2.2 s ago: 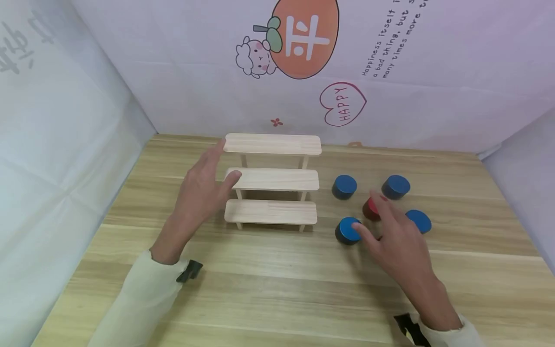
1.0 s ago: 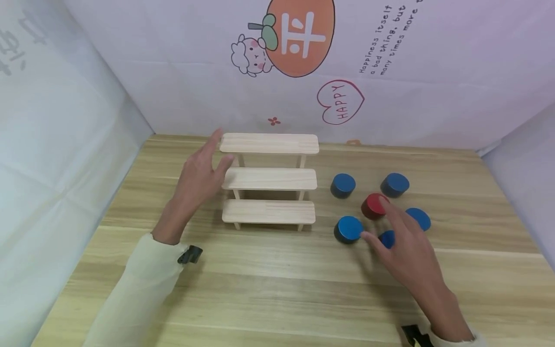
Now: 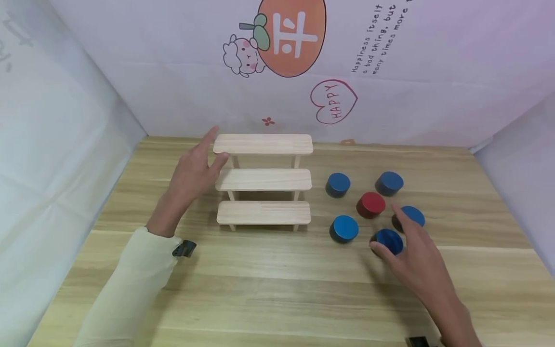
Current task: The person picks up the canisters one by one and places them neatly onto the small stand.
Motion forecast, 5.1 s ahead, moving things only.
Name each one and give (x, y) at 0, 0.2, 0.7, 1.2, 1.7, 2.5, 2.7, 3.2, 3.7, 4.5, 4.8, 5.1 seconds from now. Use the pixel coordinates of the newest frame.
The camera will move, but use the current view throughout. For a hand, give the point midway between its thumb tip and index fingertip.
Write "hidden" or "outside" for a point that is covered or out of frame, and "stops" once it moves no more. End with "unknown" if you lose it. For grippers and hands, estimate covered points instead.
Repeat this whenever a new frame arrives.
blue round canister: (387, 244) (387, 244) (387, 244) (387, 244) (387, 244) (387, 244) (387, 244) (385, 241) (386, 242) (384, 235) (381, 231) (375, 227)
right hand: (387, 223) (389, 226) (395, 230) (398, 234) (398, 239) (389, 239) (388, 240) (387, 240) (389, 238) (389, 232) (388, 227) (384, 222)

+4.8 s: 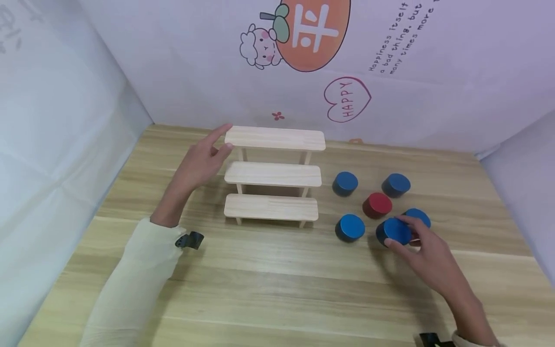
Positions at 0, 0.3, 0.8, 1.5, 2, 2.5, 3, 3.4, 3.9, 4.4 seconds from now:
blue round canister: (394, 232) (390, 228) (376, 218) (360, 208) (346, 196) (331, 182) (320, 171) (307, 164) (298, 155) (284, 145)
right hand: (396, 228) (393, 223) (379, 213) (362, 204) (347, 191) (329, 177) (322, 168) (309, 161) (299, 152) (283, 142)

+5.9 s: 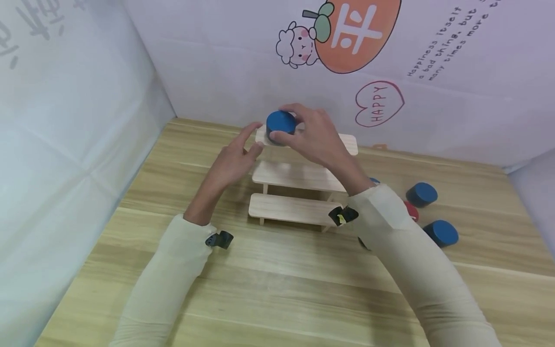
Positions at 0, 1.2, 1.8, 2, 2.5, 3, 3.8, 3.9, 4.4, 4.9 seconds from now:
right hand: (281, 122) (286, 120) (313, 122) (323, 123) (352, 126) (365, 132) (388, 144) (389, 145) (398, 153) (408, 162)

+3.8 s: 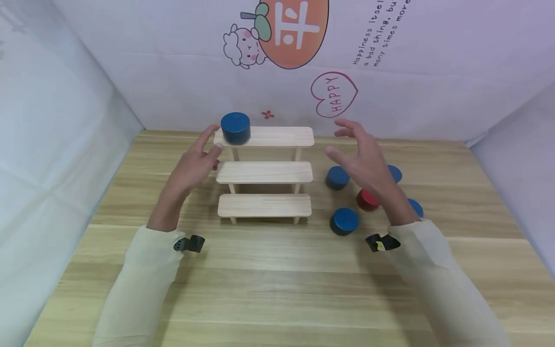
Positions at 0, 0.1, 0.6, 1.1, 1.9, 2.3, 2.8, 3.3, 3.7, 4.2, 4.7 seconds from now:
right hand: (337, 133) (338, 133) (347, 140) (358, 148) unknown

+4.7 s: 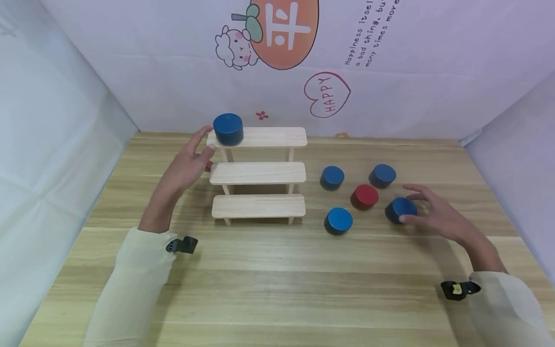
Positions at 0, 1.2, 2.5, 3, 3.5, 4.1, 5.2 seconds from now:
blue round canister: (401, 210) (401, 211) (398, 208) (398, 204) (396, 199) (392, 192) (371, 172)
right hand: (408, 200) (405, 208) (400, 205) (401, 202) (400, 196) (396, 189) (374, 169)

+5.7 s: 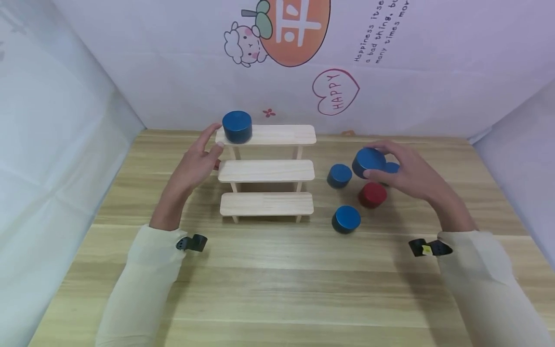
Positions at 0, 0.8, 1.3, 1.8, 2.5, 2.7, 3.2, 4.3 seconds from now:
blue round canister: (369, 163) (352, 148) (340, 141) (323, 134) (302, 128) (299, 127) (293, 126) (291, 126)
right hand: (370, 159) (353, 144) (341, 136) (325, 130) (303, 122) (300, 121) (295, 120) (293, 122)

